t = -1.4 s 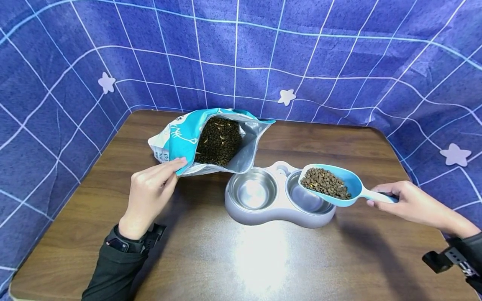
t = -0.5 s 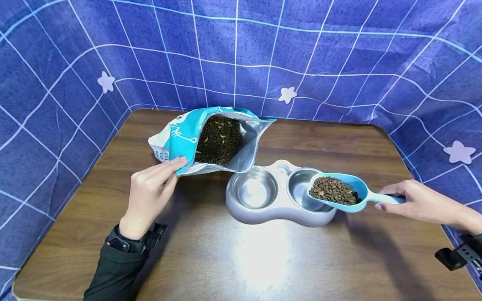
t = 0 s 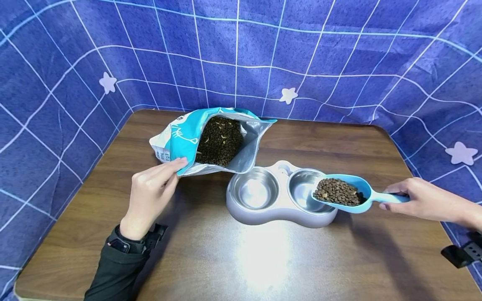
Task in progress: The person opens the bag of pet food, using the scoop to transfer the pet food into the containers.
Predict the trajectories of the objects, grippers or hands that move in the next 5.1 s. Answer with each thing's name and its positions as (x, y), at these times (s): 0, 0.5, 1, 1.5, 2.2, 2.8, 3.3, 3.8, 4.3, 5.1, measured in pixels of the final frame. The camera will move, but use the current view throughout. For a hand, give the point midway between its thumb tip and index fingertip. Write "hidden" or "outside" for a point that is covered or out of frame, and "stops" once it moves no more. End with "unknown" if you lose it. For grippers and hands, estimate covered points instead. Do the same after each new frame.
light blue plastic scoop: (352, 193) (353, 194) (353, 194) (353, 193) (358, 192) (358, 190) (359, 190) (357, 187) (357, 185) (351, 180)
right hand: (378, 207) (380, 206) (376, 203) (375, 202) (382, 202) (381, 200) (383, 200) (384, 196) (384, 196) (382, 189)

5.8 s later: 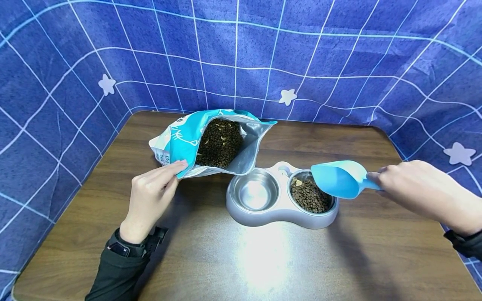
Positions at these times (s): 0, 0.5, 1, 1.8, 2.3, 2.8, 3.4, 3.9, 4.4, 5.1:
light blue plastic scoop: (344, 180) (346, 157) (342, 145) (300, 141) (271, 146) (248, 146) (241, 149) (237, 155) (234, 158) (232, 155)
right hand: (379, 188) (376, 167) (375, 155) (332, 148) (295, 150) (279, 154) (266, 154) (259, 152) (246, 151) (241, 147)

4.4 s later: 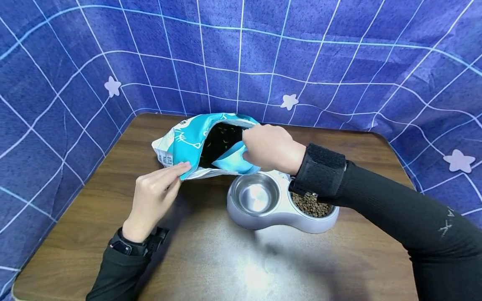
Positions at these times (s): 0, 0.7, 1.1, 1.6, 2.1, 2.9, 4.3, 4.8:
light blue plastic scoop: (236, 160) (234, 157) (231, 156) (224, 154) (222, 149) (211, 145) (216, 143) (219, 146)
right hand: (248, 153) (244, 149) (239, 149) (229, 153) (229, 155) (215, 151) (227, 153) (232, 156)

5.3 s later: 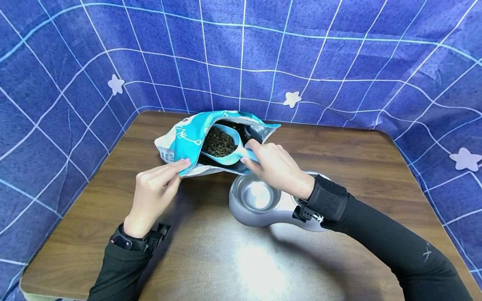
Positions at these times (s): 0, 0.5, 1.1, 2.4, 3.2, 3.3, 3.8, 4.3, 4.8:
light blue plastic scoop: (225, 145) (233, 143) (237, 144) (240, 145) (253, 147) (255, 147) (270, 148) (289, 147) (311, 145)
right hand: (240, 156) (252, 156) (256, 158) (264, 160) (280, 163) (283, 163) (299, 163) (318, 163) (340, 162)

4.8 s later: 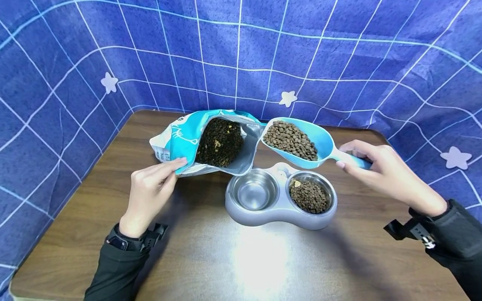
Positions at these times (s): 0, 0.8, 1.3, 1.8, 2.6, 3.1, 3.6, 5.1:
light blue plastic scoop: (307, 145) (314, 164) (298, 180) (291, 185) (291, 187) (291, 187) (291, 187) (288, 180)
right hand: (335, 161) (342, 176) (322, 188) (312, 192) (310, 192) (308, 191) (307, 192) (307, 184)

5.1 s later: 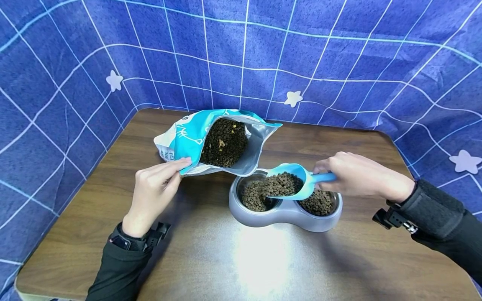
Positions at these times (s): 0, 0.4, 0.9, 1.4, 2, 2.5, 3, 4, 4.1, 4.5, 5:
light blue plastic scoop: (294, 181) (292, 180) (291, 179) (292, 176) (282, 174) (284, 174) (283, 176) (304, 172) (304, 172) (300, 165) (282, 150)
right hand: (313, 186) (311, 184) (311, 184) (314, 181) (304, 180) (304, 179) (305, 182) (329, 173) (330, 172) (327, 166) (305, 151)

